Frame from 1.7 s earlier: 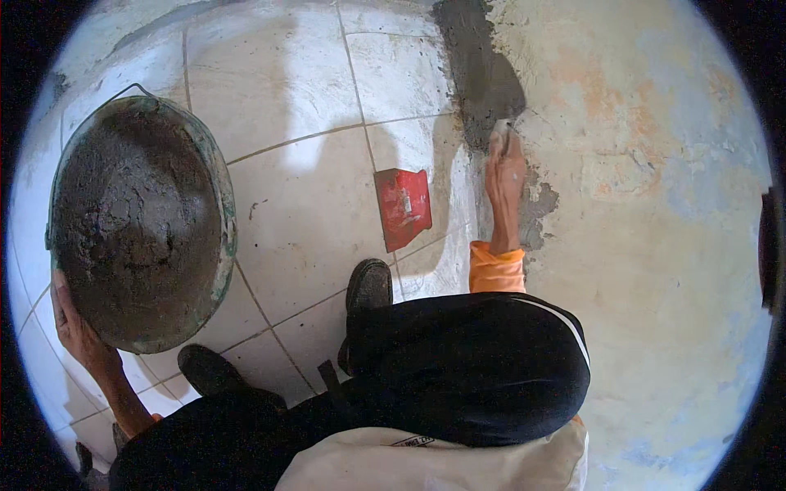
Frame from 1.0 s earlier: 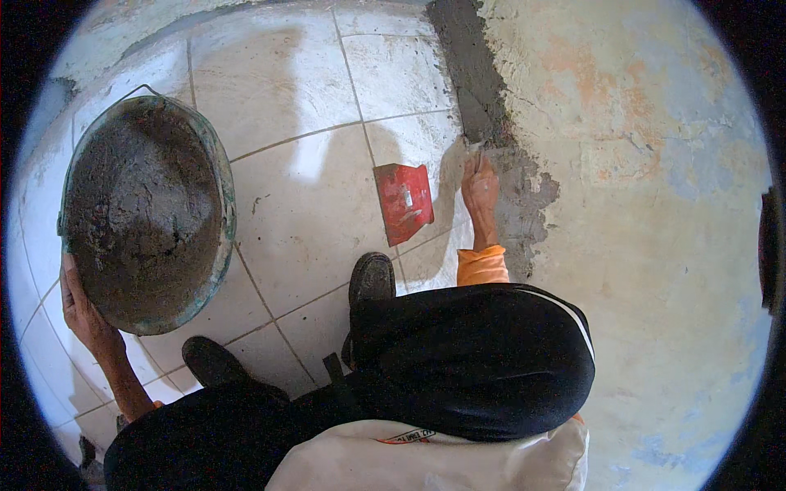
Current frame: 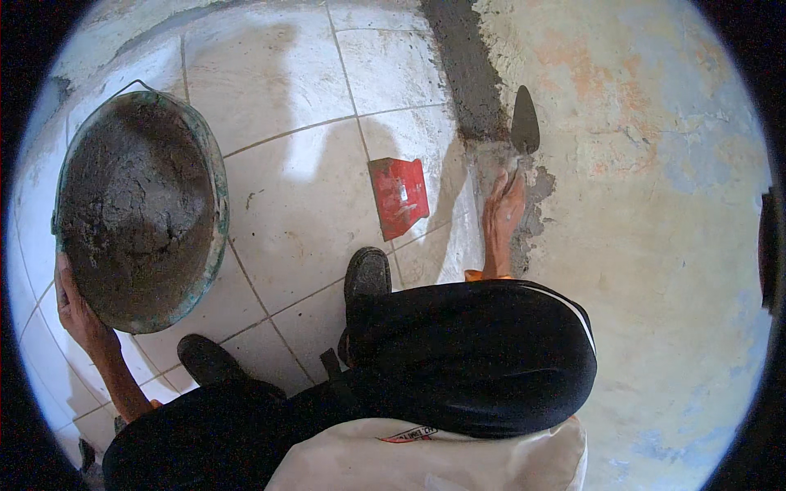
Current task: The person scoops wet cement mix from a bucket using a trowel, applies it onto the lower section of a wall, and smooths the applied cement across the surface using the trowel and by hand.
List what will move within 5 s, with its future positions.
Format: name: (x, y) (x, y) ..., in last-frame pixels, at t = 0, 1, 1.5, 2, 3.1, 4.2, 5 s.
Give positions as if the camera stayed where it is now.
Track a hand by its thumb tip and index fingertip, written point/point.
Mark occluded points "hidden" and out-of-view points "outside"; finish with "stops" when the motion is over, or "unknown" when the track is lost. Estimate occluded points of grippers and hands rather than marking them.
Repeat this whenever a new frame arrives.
green bucket of cement: (141, 211) (166, 196) (175, 210) (175, 193) (128, 213) (132, 210) (134, 211)
pointed metal trowel: (524, 137) (313, 172) (222, 242) (239, 245) (450, 197) (555, 160) (480, 169)
left hand: (64, 267)/(67, 246) (73, 236)/(66, 211) (96, 222)/(83, 188) (79, 227)/(76, 200) (59, 270)/(64, 249) stops
right hand: (498, 173)/(514, 166) (420, 221)/(409, 175) (299, 259)/(286, 236) (327, 263)/(316, 225) (466, 236)/(459, 243) (538, 196)/(545, 195) (479, 205)/(488, 198)

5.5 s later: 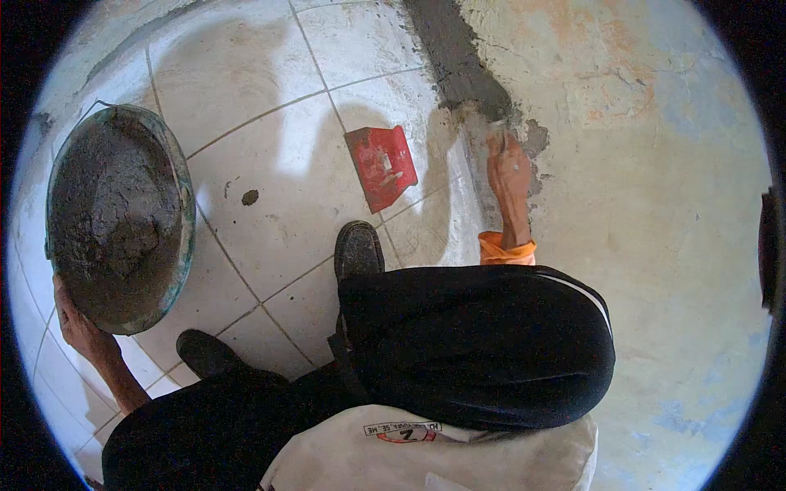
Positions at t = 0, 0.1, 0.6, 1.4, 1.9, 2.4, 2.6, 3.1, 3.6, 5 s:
pointed metal trowel: (495, 106) (513, 104) (463, 106) (456, 109) (498, 98) (465, 96) (498, 89) (504, 110) (499, 112) (459, 90)
right hand: (496, 137)/(505, 137) (508, 139)/(516, 139) (457, 138)/(468, 137) (448, 145)/(460, 141) (475, 134)/(491, 131) (458, 124)/(471, 124) (493, 125)/(504, 126) (507, 148)/(517, 143) (504, 149)/(520, 145) (456, 128)/(471, 121)

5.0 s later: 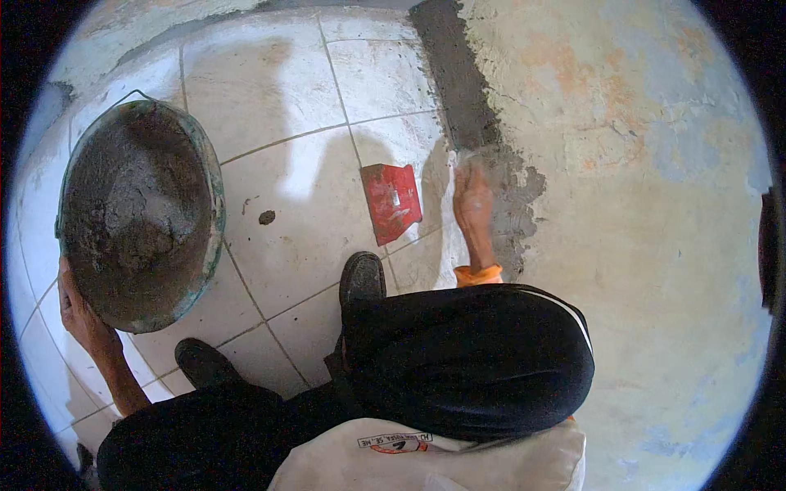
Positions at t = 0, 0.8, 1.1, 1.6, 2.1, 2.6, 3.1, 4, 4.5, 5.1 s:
green bucket of cement: (141, 216) (144, 220) (149, 228) (149, 231) (147, 216) (169, 186) (166, 163) (232, 184) (297, 208) (288, 203)
pointed metal trowel: (465, 135) (486, 75) (430, 41) (490, 8) (384, 172) (467, 267) (470, 225) (442, 204) (355, 220) (295, 259)
left hand: (64, 273)/(69, 253) (64, 276)/(70, 257) (68, 281)/(75, 258) (66, 282)/(75, 263) (66, 221)/(75, 212) (109, 98)/(113, 91) (132, 68)/(133, 67) (196, 90)/(185, 79) (298, 124)/(287, 110) (284, 117)/(277, 104)
right hand: (460, 172)/(474, 166) (472, 109)/(485, 102) (425, 67)/(438, 62) (480, 31)/(488, 35) (397, 225)/(413, 205) (450, 307)/(461, 300) (455, 269)/(470, 258) (429, 258)/(440, 240) (399, 274)/(401, 243) (358, 295)/(357, 262)

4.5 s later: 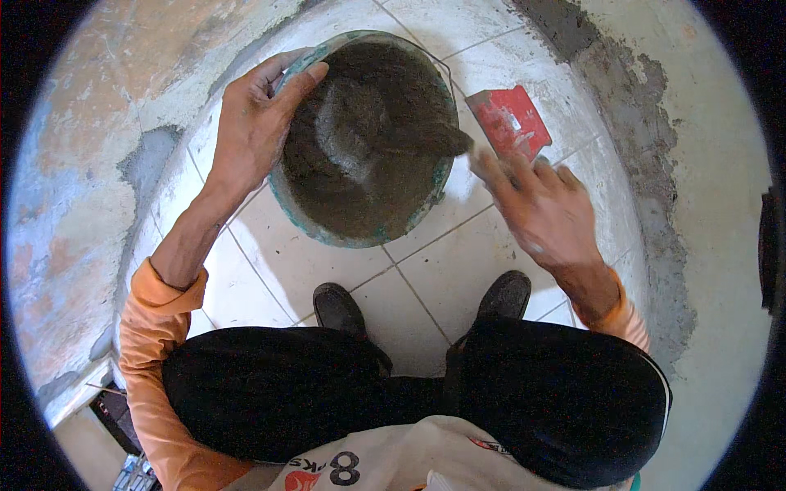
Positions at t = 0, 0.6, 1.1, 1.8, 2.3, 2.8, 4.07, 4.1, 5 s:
green bucket of cement: (364, 139) (355, 137) (322, 136) (293, 145) (300, 144) stops
pointed metal trowel: (440, 141) (386, 189) (431, 198) (564, 119) (583, 73) (609, 57) (599, 81) (593, 95) (657, 59)
left hand: (322, 71)/(325, 66) (310, 72)/(315, 66) (249, 84)/(251, 85) (226, 120)/(236, 121) stops
right hand: (507, 193)/(497, 156) (459, 220)/(453, 184) (507, 248)/(501, 211) (580, 169)/(582, 172) (579, 116)/(590, 102) (614, 98)/(625, 89) (602, 132)/(616, 116) (597, 140)/(611, 124) (642, 115)/(654, 105)

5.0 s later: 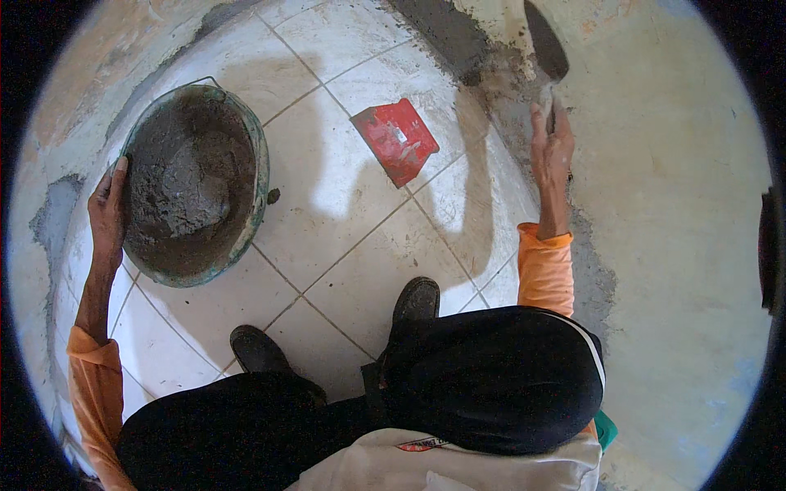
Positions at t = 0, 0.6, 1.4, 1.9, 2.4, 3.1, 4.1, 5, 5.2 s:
pointed metal trowel: (550, 56) (477, 70) (478, 98) (557, 61) (451, 59) (501, 51) (526, 61) (460, 41) (511, 30)
right hand: (533, 110)/(545, 99) (482, 113)/(493, 101) (485, 144)/(497, 127) (541, 112)/(551, 103) (453, 93)/(466, 83) (495, 101)/(509, 88) (526, 108)/(538, 101) (467, 66)/(477, 67) (502, 75)/(514, 67)

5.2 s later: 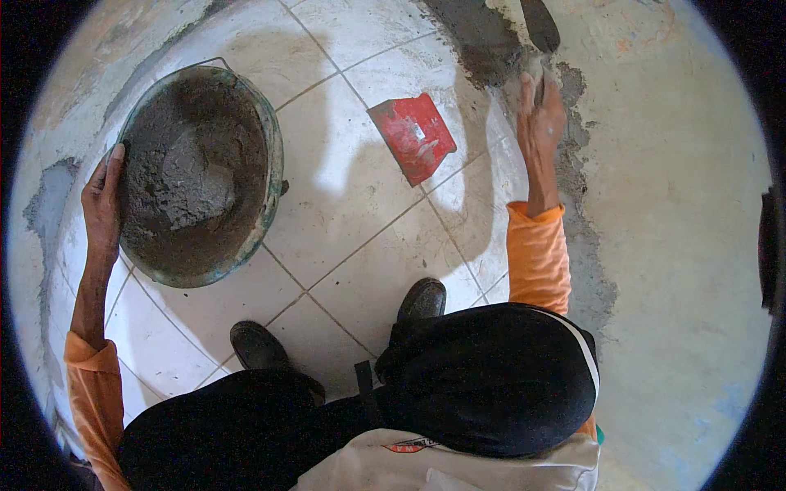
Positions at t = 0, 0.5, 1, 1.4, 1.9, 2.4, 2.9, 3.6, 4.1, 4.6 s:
green bucket of cement: (198, 177) (199, 173) (198, 173) (196, 174) (201, 173) (198, 174) (196, 172) (196, 173) (197, 172) (186, 165)
pointed metal trowel: (542, 34) (510, 85) (571, 72) (483, 73) (509, 59) (533, 83) (504, 91) (571, 99) (536, 133) (504, 128)
right hand: (529, 80)/(540, 72) (516, 129)/(531, 120) (572, 124)/(583, 115) (489, 115)/(502, 107) (511, 99)/(523, 91) (533, 137)/(547, 127) (510, 135)/(521, 129) (560, 147)/(571, 142) (528, 178)/(539, 168) (492, 170)/(505, 160)

